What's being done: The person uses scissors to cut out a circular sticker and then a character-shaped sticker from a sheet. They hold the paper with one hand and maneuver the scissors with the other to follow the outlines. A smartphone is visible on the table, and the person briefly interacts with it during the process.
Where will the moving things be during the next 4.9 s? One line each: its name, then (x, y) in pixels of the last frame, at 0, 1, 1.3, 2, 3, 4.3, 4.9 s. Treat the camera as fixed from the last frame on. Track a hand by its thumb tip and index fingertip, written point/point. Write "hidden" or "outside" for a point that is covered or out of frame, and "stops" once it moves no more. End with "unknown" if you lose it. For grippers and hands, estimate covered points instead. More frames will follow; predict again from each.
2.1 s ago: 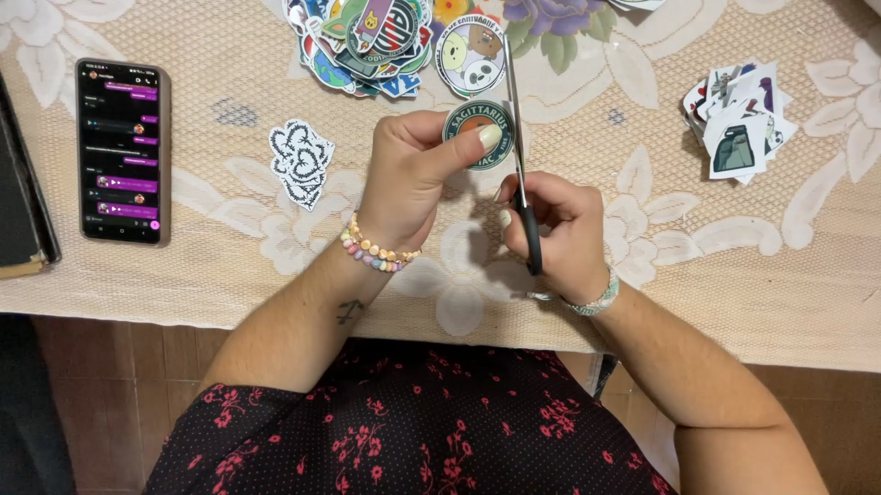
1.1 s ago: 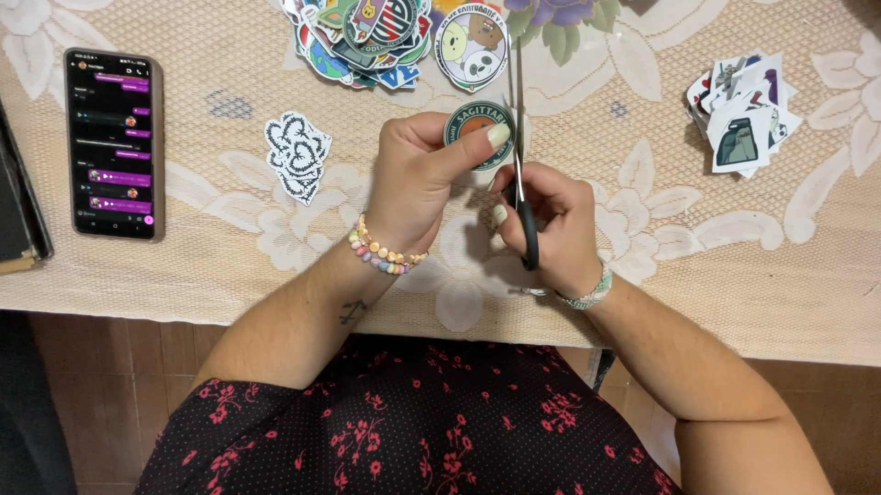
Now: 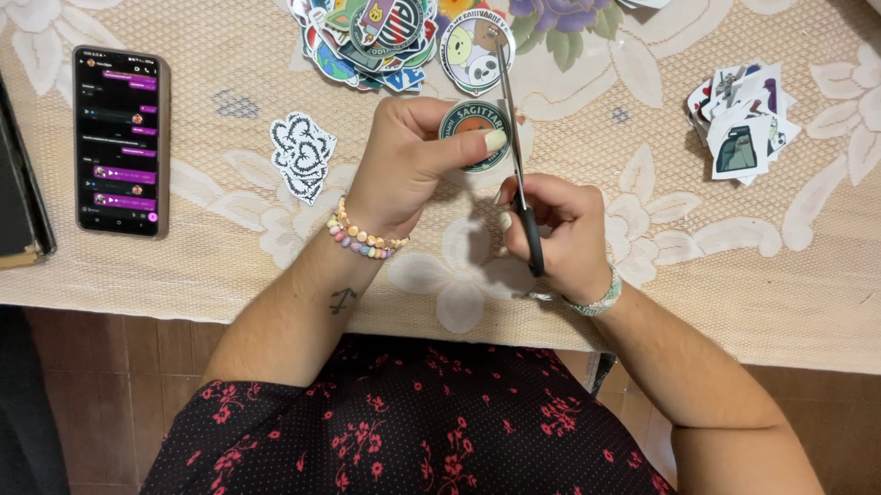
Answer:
left hand: (500, 141)/(491, 129) (508, 135)/(500, 129) (507, 134)/(501, 126) (500, 136)/(494, 129) (505, 139)/(505, 122) (495, 122)/(495, 121) (501, 134)/(497, 143)

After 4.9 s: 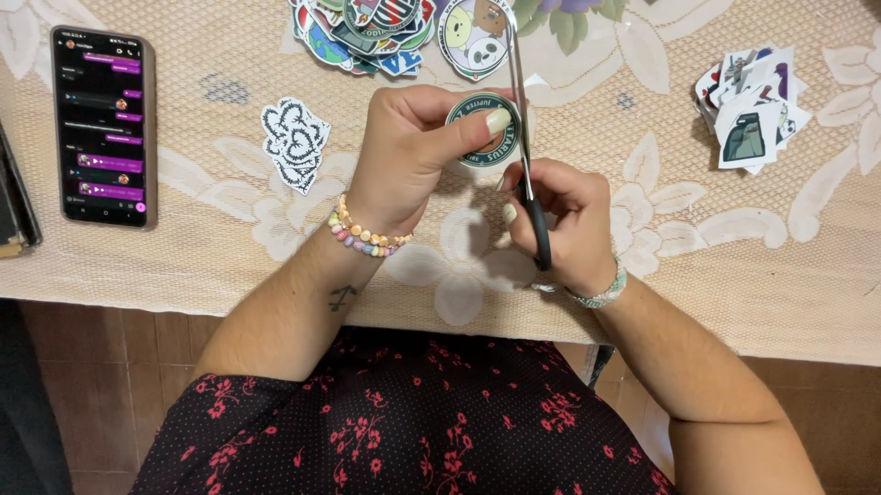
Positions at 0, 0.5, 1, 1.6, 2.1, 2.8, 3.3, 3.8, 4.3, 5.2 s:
black-handled scissors: (526, 165) (521, 162) (530, 159) (529, 163) (525, 160) (536, 150) (530, 156) (528, 157) (526, 156) (630, 107)
round green Sagittarius sticker: (483, 129) (477, 127) (486, 116) (488, 130) (481, 126) (492, 115) (491, 126) (487, 127) (482, 126) (503, 106)
left hand: (502, 121)/(498, 131) (495, 121)/(498, 100) (502, 110)/(502, 113) (501, 127)/(503, 124) (498, 123)/(496, 114) (504, 116)/(506, 104) (505, 123)/(499, 129) (505, 122)/(499, 125) (501, 120)/(483, 137) (507, 118)/(513, 115)
right hand: (504, 203)/(505, 193) (503, 201)/(504, 194) (507, 198)/(511, 190) (505, 200)/(507, 192) (506, 201)/(507, 191) (514, 198)/(515, 186) (502, 197)/(505, 185) (505, 199)/(506, 187) (505, 201)/(508, 189) (550, 147)/(577, 119)

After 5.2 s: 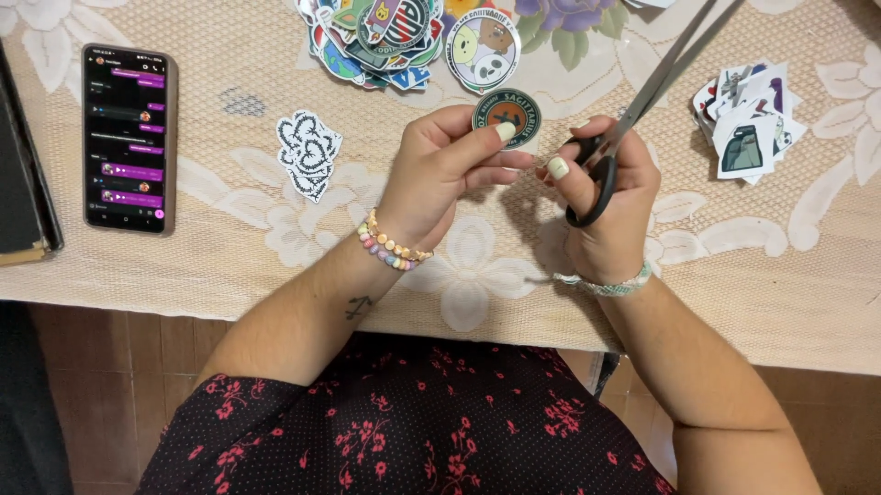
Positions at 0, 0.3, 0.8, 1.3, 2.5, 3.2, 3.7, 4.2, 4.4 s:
black-handled scissors: (628, 120) (597, 129) (630, 120) (519, 155) (873, 331) (809, 101) (832, 94) (819, 100) (788, 95)
round green Sagittarius sticker: (507, 120) (505, 124) (506, 120) (403, 42) (477, 54) (425, 22) (391, 2) stops
left hand: (510, 130)/(516, 127) (509, 133)/(512, 135) (508, 130)/(505, 130) (406, 59)/(404, 79) (465, 70)/(461, 53) outside outside outside outside
right hand: (551, 158)/(577, 132) (539, 172)/(553, 145) (553, 152)/(587, 121) (527, 181)/(530, 163) (792, 301)/(849, 311) (747, 98)/(787, 97) (772, 84)/(796, 91) (753, 95)/(800, 108) (713, 103)/(764, 96)

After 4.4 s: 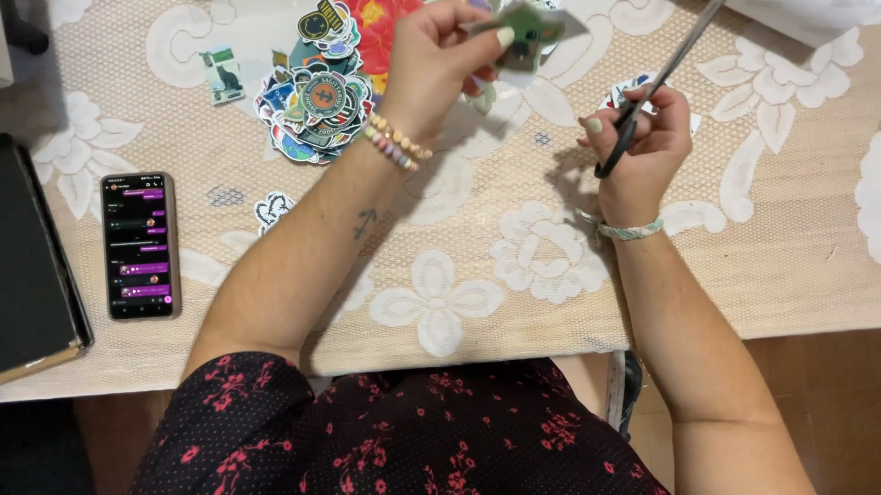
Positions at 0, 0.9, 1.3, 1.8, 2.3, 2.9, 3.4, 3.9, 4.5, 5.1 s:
black-handled scissors: (647, 95) (548, 129) (569, 125) (562, 134) (569, 134) (486, 187) (486, 185) (486, 182) (493, 186) (494, 194)
green Baby Yoda sticker: (524, 33) (502, 153) (486, 152) (466, 160) (474, 171) (431, 150) (431, 164) (427, 157) stops
left hand: (506, 38)/(498, 27) (481, 153)/(485, 146) (478, 176)/(476, 171) (478, 178)/(456, 190) (487, 193)/(478, 210) (444, 165)/(448, 185) (458, 157)/(458, 168) (454, 153)/(451, 158) (446, 171)/(440, 170) (452, 179)/(450, 167)
right hand: (591, 114)/(632, 99) (494, 182)/(520, 147) (512, 167)/(545, 143) (508, 168)/(547, 139) (514, 160)/(552, 134) (458, 242)/(464, 215) (456, 232)/(464, 209) (460, 230)/(467, 210) (472, 234)/(477, 218) (477, 241)/(479, 223)

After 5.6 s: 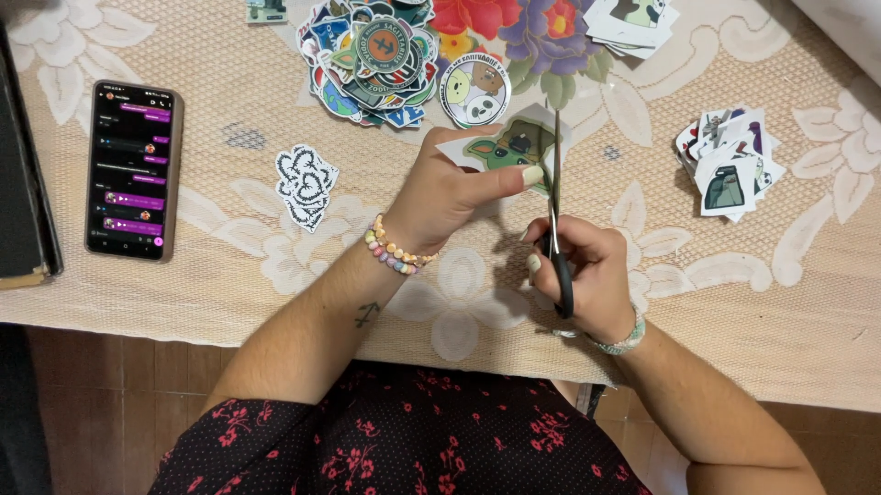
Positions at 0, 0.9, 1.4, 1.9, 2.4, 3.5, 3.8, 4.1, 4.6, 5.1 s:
black-handled scissors: (555, 208) (565, 211) (563, 212) (577, 205) (572, 209) (548, 213) (522, 215) (505, 218) (487, 221) (480, 223)
green Baby Yoda sticker: (512, 147) (543, 156) (541, 158) (562, 154) (551, 158) (533, 159) (503, 156) (478, 162) (460, 165) (444, 174)
left hand: (529, 179)/(530, 158) (529, 180)/(520, 176) (527, 178)/(511, 189) (546, 181)/(521, 214) (544, 181)/(522, 206) (514, 178)/(490, 191) (494, 183)/(429, 201) (468, 190)/(393, 205) (447, 193)/(397, 212) (437, 197)/(374, 232)
right hand: (530, 260)/(534, 242) (532, 254)/(533, 237) (530, 255)/(533, 236) (540, 248)/(544, 235) (535, 250)/(538, 234) (525, 261)/(525, 243) (491, 266)/(497, 254) (477, 272)/(482, 262) (455, 273)/(463, 260) (441, 273)/(451, 255)

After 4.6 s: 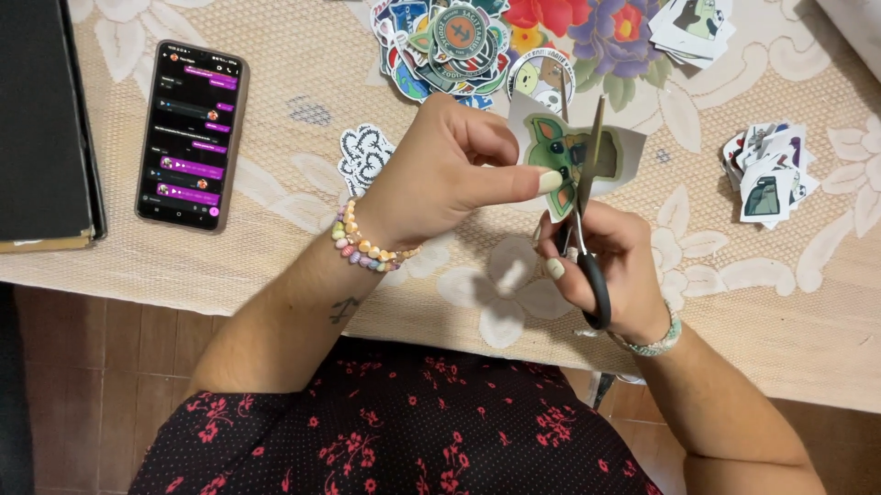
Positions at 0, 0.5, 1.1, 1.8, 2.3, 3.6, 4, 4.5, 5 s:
black-handled scissors: (578, 210) (579, 211) (579, 210) (588, 204) (585, 198) (590, 193) (579, 186) stops
green Baby Yoda sticker: (571, 154) (562, 160) (557, 164) (572, 167) (563, 171) (571, 177) (556, 175) (550, 177) (545, 175)
left hand: (554, 180)/(497, 196) (548, 183)/(481, 213) (559, 149)/(552, 145) (560, 150)/(561, 144) (547, 157)/(547, 157) (557, 162)/(552, 171) (555, 156)/(559, 144) (548, 155)/(541, 164) (541, 149)/(529, 161)
right hand: (544, 258)/(546, 247) (542, 257)/(538, 242) (540, 253)/(538, 243) (545, 247)/(540, 238) (538, 240)/(541, 241) (544, 234)/(542, 225) (535, 229)/(539, 229) (535, 228)/(546, 243) (532, 232)/(540, 250)

